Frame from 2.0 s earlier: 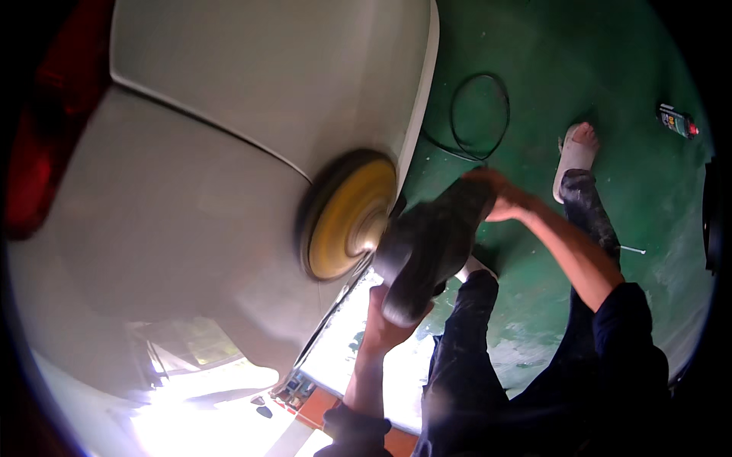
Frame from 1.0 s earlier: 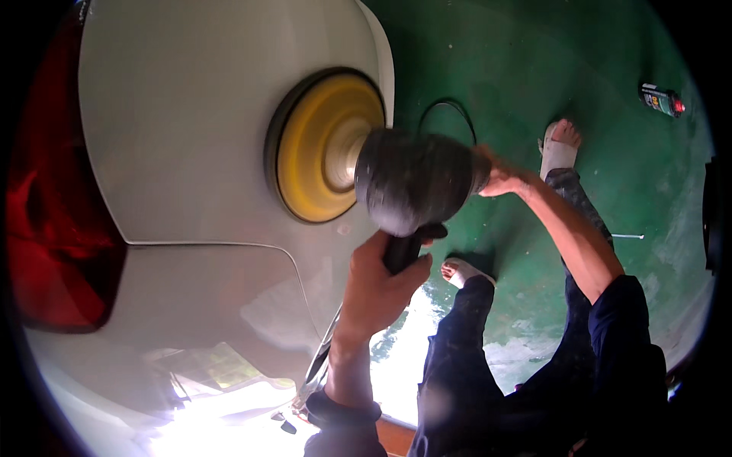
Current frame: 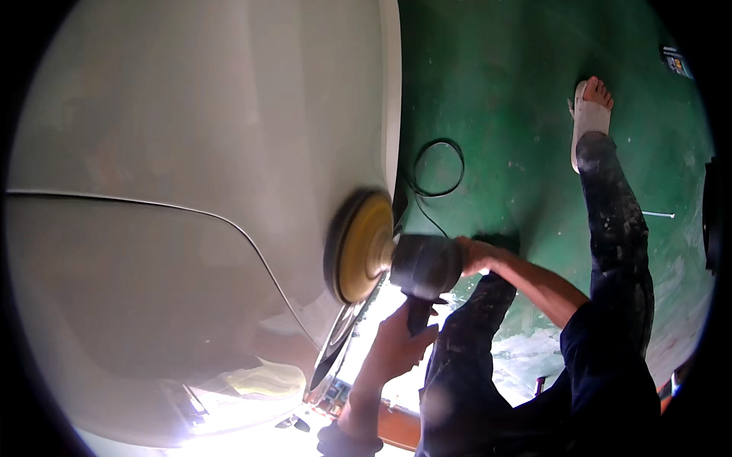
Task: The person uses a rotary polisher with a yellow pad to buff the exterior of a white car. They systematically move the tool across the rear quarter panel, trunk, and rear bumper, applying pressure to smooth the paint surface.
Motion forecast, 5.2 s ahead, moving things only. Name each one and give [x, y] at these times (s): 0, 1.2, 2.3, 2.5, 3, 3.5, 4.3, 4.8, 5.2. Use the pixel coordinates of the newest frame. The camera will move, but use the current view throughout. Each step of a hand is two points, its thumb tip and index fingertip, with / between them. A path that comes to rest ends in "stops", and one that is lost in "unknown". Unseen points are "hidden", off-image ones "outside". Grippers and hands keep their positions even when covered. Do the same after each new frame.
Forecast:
rotary polisher with yellow pad: [412, 260] [391, 335] outside outside outside outside hidden outside outside
left hand: [437, 328]/[434, 312] [409, 403]/[416, 375] unknown
right hand: [452, 274]/[444, 264] [577, 107]/[588, 87] [603, 69]/[591, 55] outside unknown

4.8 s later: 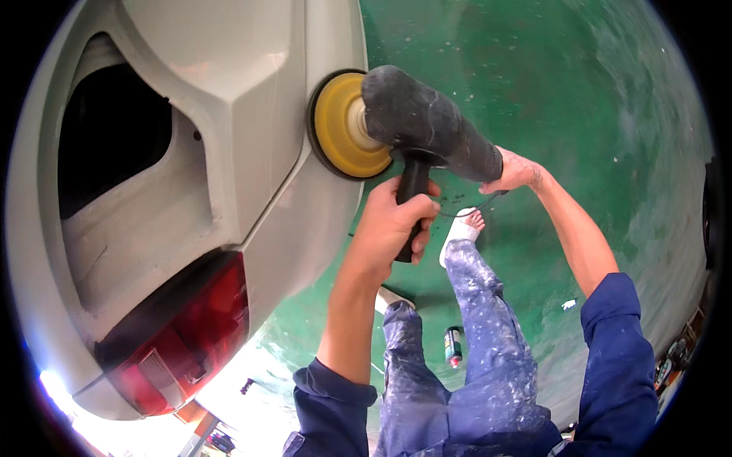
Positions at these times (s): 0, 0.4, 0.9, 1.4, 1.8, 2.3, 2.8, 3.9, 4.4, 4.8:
rotary polisher with yellow pad: [409, 123] [388, 289] [376, 274] [392, 223] [366, 337] [414, 235] [373, 311] [420, 245] [401, 283] [414, 149]
left hand: [434, 212]/[432, 200] [407, 347]/[403, 337] [435, 369]/[422, 345] [460, 346]/[444, 314] [406, 407]/[400, 388] [461, 365]/[452, 332] [404, 376]/[400, 357] [434, 315]/[432, 306] [421, 340]/[419, 335] [443, 235]/[434, 225]
right hand: [482, 195]/[476, 166] [437, 294]/[431, 284] [398, 326]/[384, 301] [420, 296]/[405, 263] [394, 322]/[385, 311] [426, 285]/[418, 249] [404, 310]/[396, 300] [490, 253]/[484, 239] [469, 277]/[463, 262] [483, 219]/[479, 191]

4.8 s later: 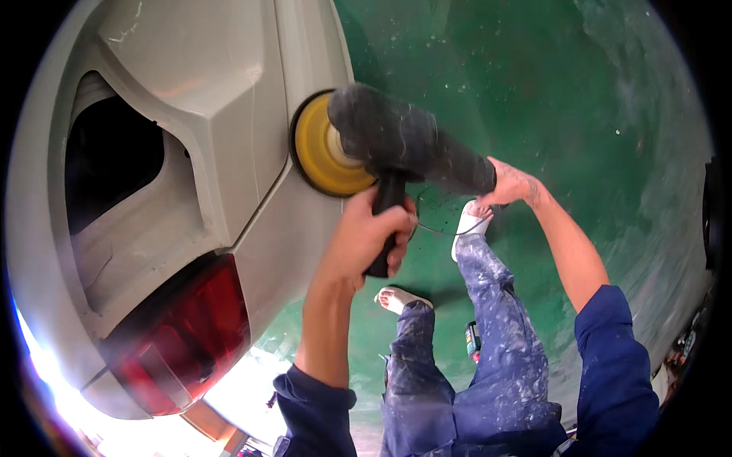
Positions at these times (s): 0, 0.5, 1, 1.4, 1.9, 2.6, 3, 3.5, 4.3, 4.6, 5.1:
rotary polisher with yellow pad: [391, 142] [383, 264] [342, 166] [307, 227] [308, 253] [324, 176] [316, 45] [322, 5] outside outside outside
left hand: [412, 219]/[407, 211] [407, 327]/[402, 317] [367, 233]/[377, 218] [329, 299]/[351, 271] [326, 340]/[358, 300] [326, 164]/[365, 158] outside outside/[357, 6] outside/[373, 1] outside outside
right hand: [478, 205]/[472, 177] [446, 281]/[446, 265] [422, 275]/[419, 262] [381, 339]/[376, 328] [390, 352]/[385, 341] [397, 331]/[389, 321] [439, 187]/[424, 173] outside outside outside outside

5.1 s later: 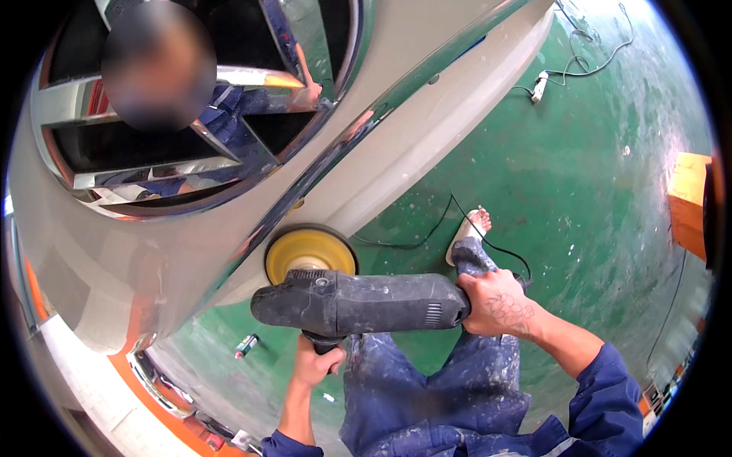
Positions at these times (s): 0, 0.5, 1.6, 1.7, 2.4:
rotary polisher with yellow pad: [343, 299] [436, 229] [410, 247] [387, 268] [439, 212]
left hand: [342, 351]/[342, 350] [422, 300]/[413, 273] [390, 322]/[384, 315] [385, 328]/[380, 324] [436, 280]/[426, 274]
right hand: [472, 312]/[469, 296] [544, 273]/[542, 260] [528, 276]/[527, 263] [518, 282]/[516, 269] [561, 245]/[557, 230]

